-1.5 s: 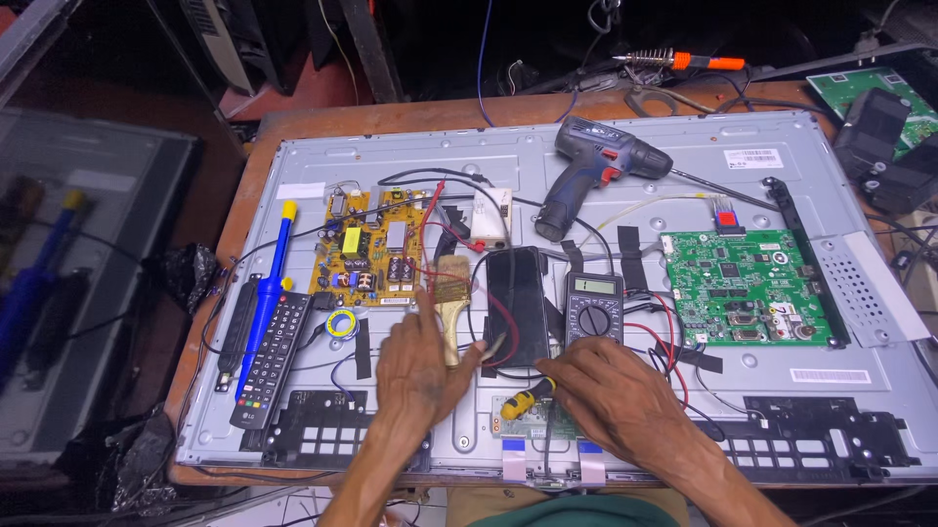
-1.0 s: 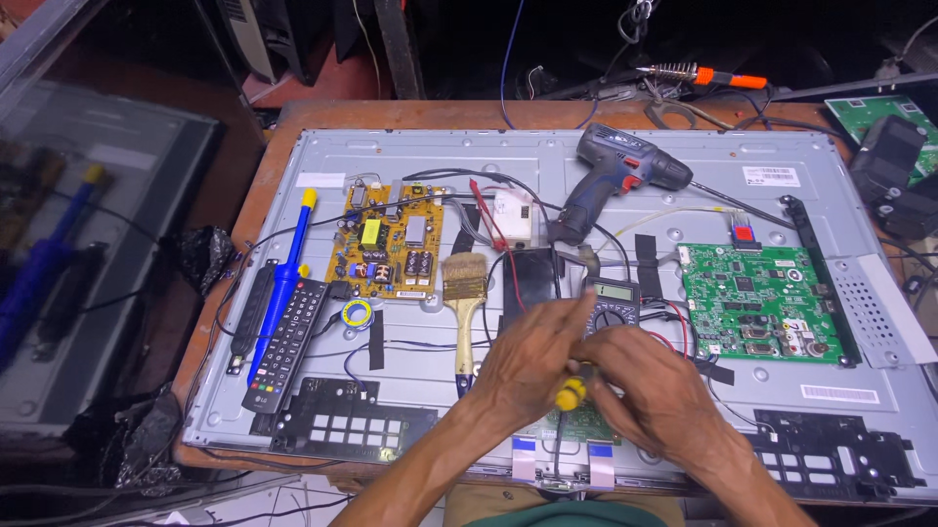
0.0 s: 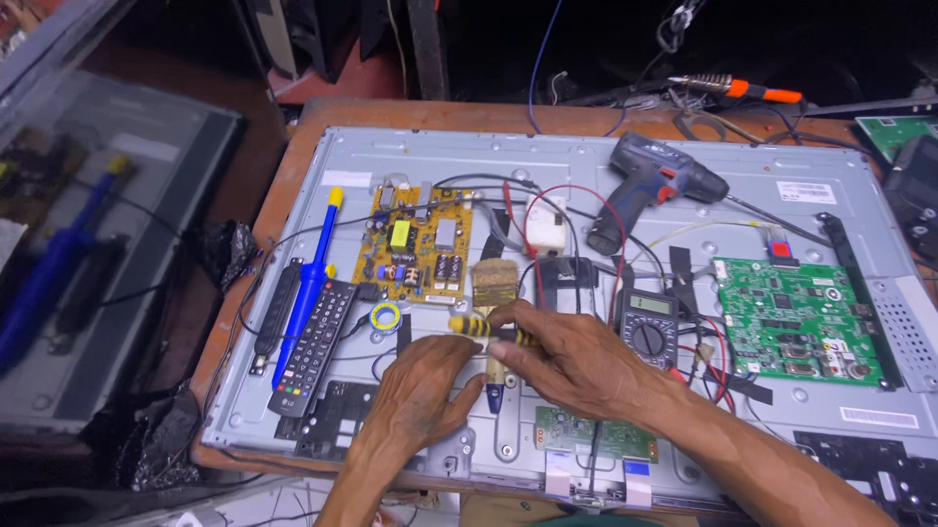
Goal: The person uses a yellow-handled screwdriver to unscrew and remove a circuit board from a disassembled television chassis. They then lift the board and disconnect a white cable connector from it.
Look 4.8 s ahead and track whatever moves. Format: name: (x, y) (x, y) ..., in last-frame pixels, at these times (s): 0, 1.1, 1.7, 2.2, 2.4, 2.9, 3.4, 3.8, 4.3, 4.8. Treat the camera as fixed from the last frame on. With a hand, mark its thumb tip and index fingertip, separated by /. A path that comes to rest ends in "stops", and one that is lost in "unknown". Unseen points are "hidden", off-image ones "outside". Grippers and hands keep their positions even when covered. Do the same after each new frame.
yellow-handled screwdriver: (481, 326) (460, 238) (469, 234) (459, 243) (457, 243) (456, 244) (459, 235) (452, 227) (467, 232) (434, 246)
black remote control: (312, 348) (312, 348) (313, 315) (319, 363) stops
left hand: (479, 377)/(478, 348) (411, 325)/(374, 266) (343, 328)/(317, 291) (453, 293)/(467, 287) (456, 292)/(468, 288) (453, 289)/(466, 284) (454, 288)/(461, 279) (453, 288)/(460, 278) (456, 289)/(464, 278) (451, 295)/(458, 300)
right hand: (498, 354)/(490, 328) (456, 258)/(455, 202) (461, 259)/(460, 203) (453, 259)/(442, 209) (451, 258)/(440, 209) (451, 259)/(439, 209) (450, 257)/(444, 210) (440, 243)/(434, 197) (462, 234)/(445, 237) (441, 234)/(444, 267)

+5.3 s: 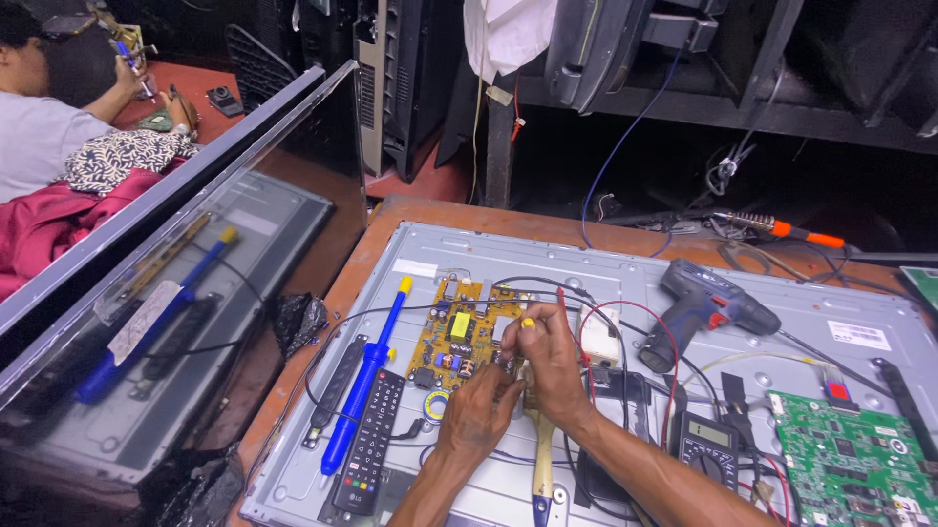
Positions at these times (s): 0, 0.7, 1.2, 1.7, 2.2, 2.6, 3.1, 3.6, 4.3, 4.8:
yellow-handled screwdriver: (526, 328) (518, 335) (538, 349) (528, 352) (522, 356) (534, 351) (525, 346) (527, 347) (527, 338) (454, 323)
left hand: (519, 386)/(508, 388) (513, 388)/(521, 378) (520, 394)/(522, 386) (526, 395)/(510, 393) (509, 407)/(512, 398) (510, 422)/(509, 411) (498, 443)/(503, 424) (498, 443)/(501, 427) (504, 435)/(500, 416) (411, 406)/(432, 378)
right hand: (523, 330)/(523, 324) (520, 347)/(514, 319) (515, 360)/(512, 329) (511, 369)/(510, 336) (519, 372)/(514, 344) (537, 370)/(545, 319) (524, 375)/(524, 325) (525, 373)/(528, 321) (521, 364)/(525, 314) (455, 341)/(449, 293)

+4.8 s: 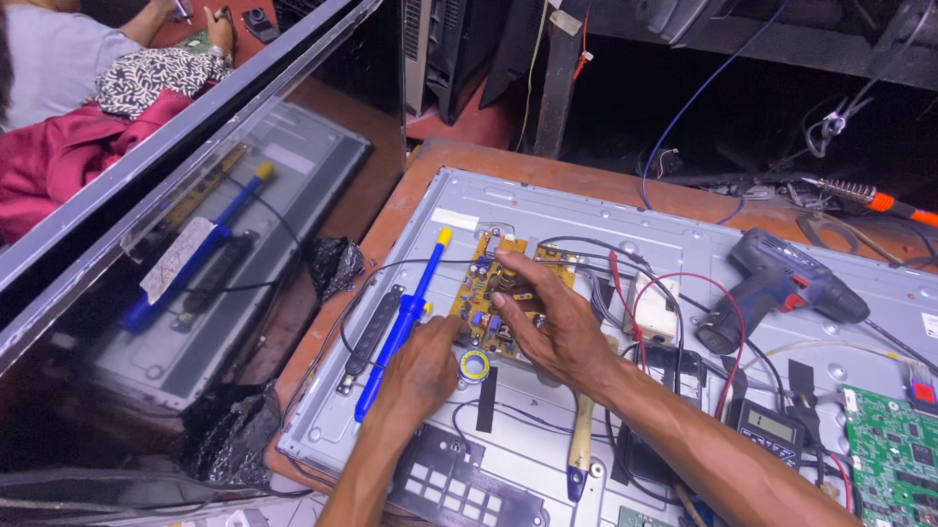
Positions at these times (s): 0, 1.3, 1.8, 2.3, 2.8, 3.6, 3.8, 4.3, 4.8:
yellow-handled screwdriver: (503, 281) (458, 268) (445, 271) (459, 281) (460, 291) (458, 300) (457, 301) (474, 296) (453, 302)
left hand: (446, 360)/(468, 334) (435, 338)/(453, 316) (450, 313)/(452, 314) (448, 315)/(450, 314) (450, 320)/(450, 309) (450, 321)/(447, 320) (464, 319)/(451, 317) (426, 341)/(445, 334) (430, 339)/(451, 326)
right hand: (502, 300)/(500, 248) (451, 284)/(448, 241) (444, 291)/(424, 250) (440, 285)/(420, 246) (446, 306)/(431, 264) (443, 316)/(437, 280) (450, 309)/(438, 273) (467, 313)/(453, 258) (449, 313)/(428, 279)

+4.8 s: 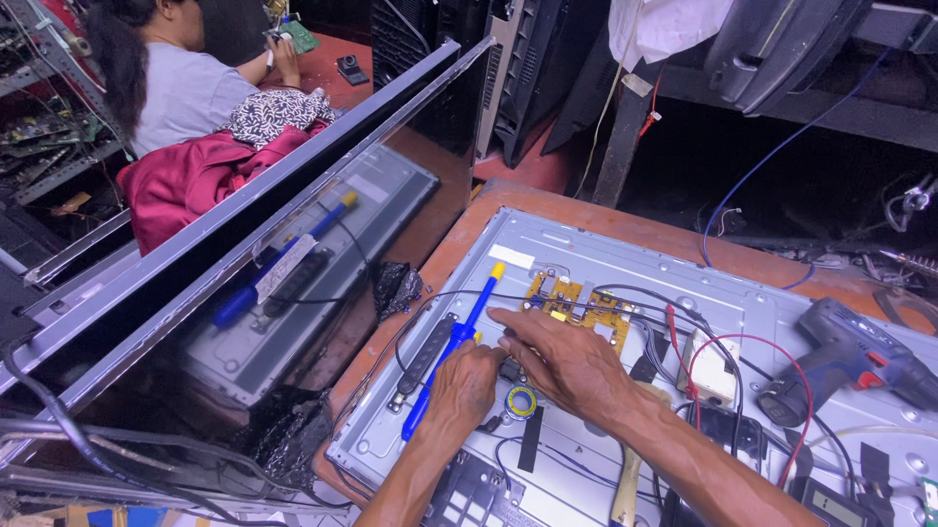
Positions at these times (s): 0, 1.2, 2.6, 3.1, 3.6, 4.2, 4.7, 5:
yellow-handled screwdriver: (513, 335) (540, 356) (578, 376) (559, 353) (604, 358) (594, 334) (597, 337) (573, 325)
left hand: (478, 370)/(500, 359) (479, 366)/(501, 357) (562, 463)/(553, 451) (512, 399)/(544, 372) (519, 387)/(537, 374) (525, 394)/(536, 365) (522, 398)/(536, 361) (518, 398)/(535, 356)
right hand: (508, 346)/(492, 311) (559, 369)/(534, 334) (575, 395)/(569, 366) (561, 376)/(556, 343) (601, 383)/(595, 336) (593, 356)/(585, 314) (598, 357)/(587, 317) (571, 342)/(559, 306)

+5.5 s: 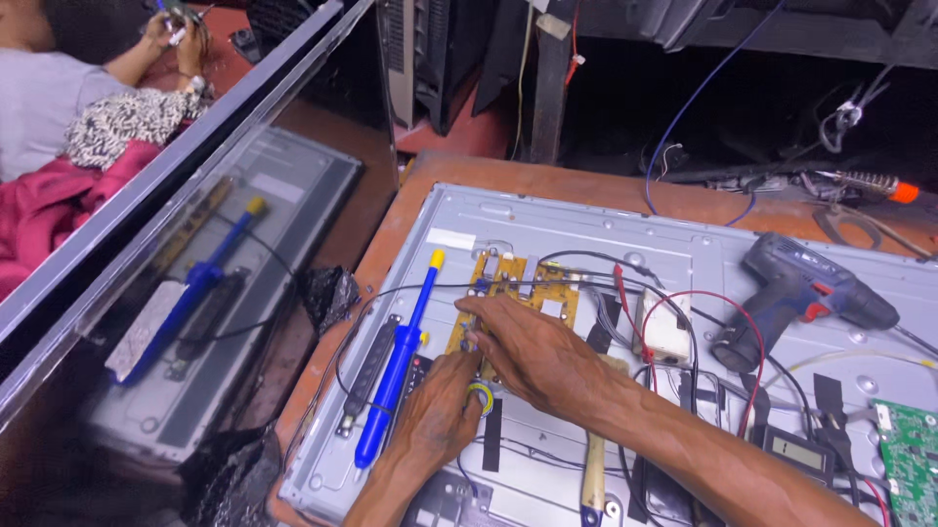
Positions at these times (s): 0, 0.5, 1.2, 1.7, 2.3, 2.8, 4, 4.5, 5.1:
yellow-handled screwdriver: (472, 321) (469, 318) (476, 311) (468, 324) (465, 323) (466, 313) (461, 336) hidden hidden
left hand: (470, 395)/(483, 354) (468, 392)/(481, 353) (468, 389)/(481, 348) (455, 388)/(480, 359) (478, 358)/(483, 346) (468, 363)/(460, 381) (481, 368)/(478, 345) (469, 360)/(470, 365) (463, 362)/(474, 354)
right hand: (477, 338)/(459, 307) (478, 334)/(461, 305) (473, 337)/(493, 318) (472, 341)/(486, 342) (488, 337)/(477, 331) (459, 346)/(447, 330) (466, 354)/(452, 335) (471, 360)/(450, 345) (514, 381)/(463, 359)

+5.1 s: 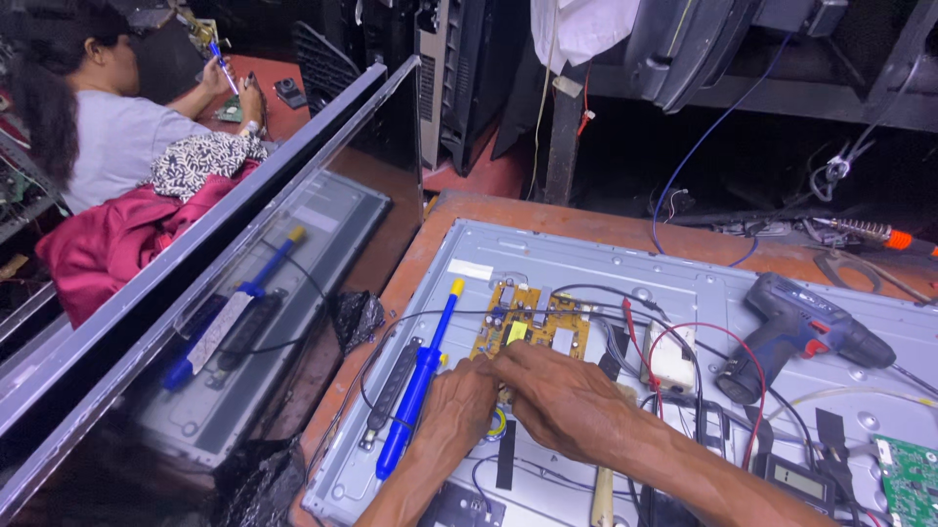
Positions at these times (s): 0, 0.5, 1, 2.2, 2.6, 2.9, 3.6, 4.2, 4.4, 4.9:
yellow-handled screwdriver: hidden (507, 383) (512, 376) (524, 326) (516, 335) (519, 339) (527, 349) (521, 335) (514, 327) (512, 329)
left hand: (480, 387)/(491, 379) (483, 384)/(487, 385) (478, 394)/(491, 382) (491, 398)/(497, 378) (486, 404)/(510, 393) (488, 406)/(509, 397) (513, 411)/(516, 408) (517, 395)/(515, 401) (517, 398)/(512, 402) (519, 395)/(506, 404)
right hand: (531, 398)/(484, 375) (529, 393)/(499, 375) (527, 387)/(500, 362) (535, 341)/(519, 311) (525, 344)/(509, 325) (519, 349)/(500, 328) (512, 340)/(508, 365) (524, 314)/(514, 339) (520, 323)/(506, 328) (520, 313)/(500, 335)

